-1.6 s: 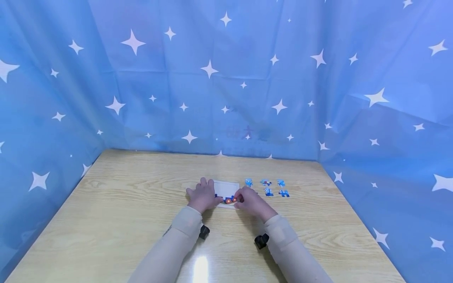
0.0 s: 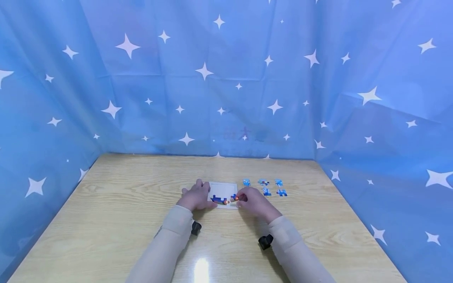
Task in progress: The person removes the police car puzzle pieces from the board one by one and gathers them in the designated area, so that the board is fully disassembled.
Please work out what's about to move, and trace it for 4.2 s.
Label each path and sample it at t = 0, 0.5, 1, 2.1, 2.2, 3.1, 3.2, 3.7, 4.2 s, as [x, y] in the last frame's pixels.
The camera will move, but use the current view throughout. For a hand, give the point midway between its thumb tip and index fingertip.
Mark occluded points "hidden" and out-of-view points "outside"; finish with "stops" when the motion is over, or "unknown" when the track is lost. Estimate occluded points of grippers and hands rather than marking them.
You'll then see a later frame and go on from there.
blue puzzle piece with red-orange corner: [235, 197] [239, 197] [245, 197] [257, 200] [258, 200] [273, 200] [275, 200] [283, 202] [286, 203]
right hand: [242, 202] [246, 200] [252, 202] [264, 204] [266, 205] [280, 205] [282, 204] [290, 207] [293, 206]

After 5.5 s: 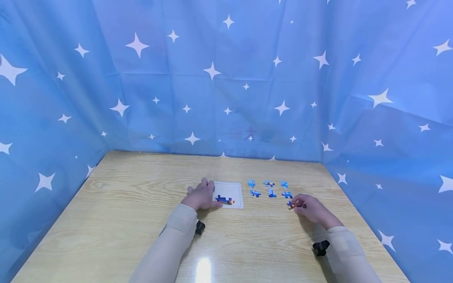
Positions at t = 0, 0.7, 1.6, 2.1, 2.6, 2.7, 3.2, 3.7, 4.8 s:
dark blue puzzle piece with orange wheel: [229, 200] [229, 200] [228, 200] [227, 200] [227, 200] [227, 200] [227, 200] [227, 200] [244, 198]
right hand: [299, 207] [258, 198] [237, 203] [235, 202] [234, 202] [234, 202] [233, 204] [234, 204] [251, 202]

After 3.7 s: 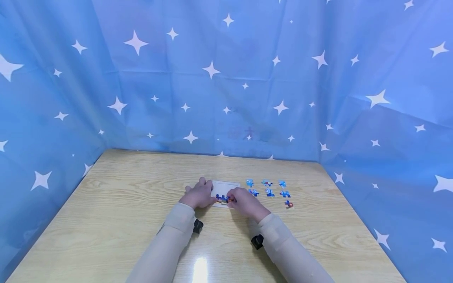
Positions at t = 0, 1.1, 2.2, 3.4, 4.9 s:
dark blue puzzle piece with orange wheel: [226, 199] [242, 197] [265, 201] [274, 204] [275, 205]
right hand: [232, 203] [250, 201] [272, 203] [283, 207] [227, 201]

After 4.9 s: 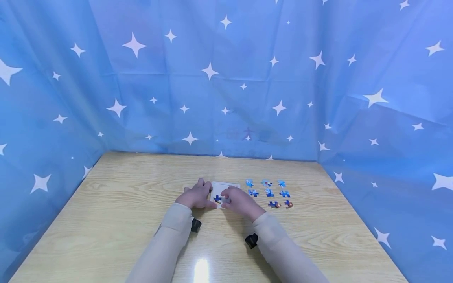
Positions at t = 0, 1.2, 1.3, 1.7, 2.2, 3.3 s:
dark blue puzzle piece with yellow edge: [218, 199] [219, 198] [220, 198] [225, 198] [236, 197] [255, 202]
right hand: [227, 202] [225, 201] [226, 201] [231, 201] [242, 201] [262, 205]

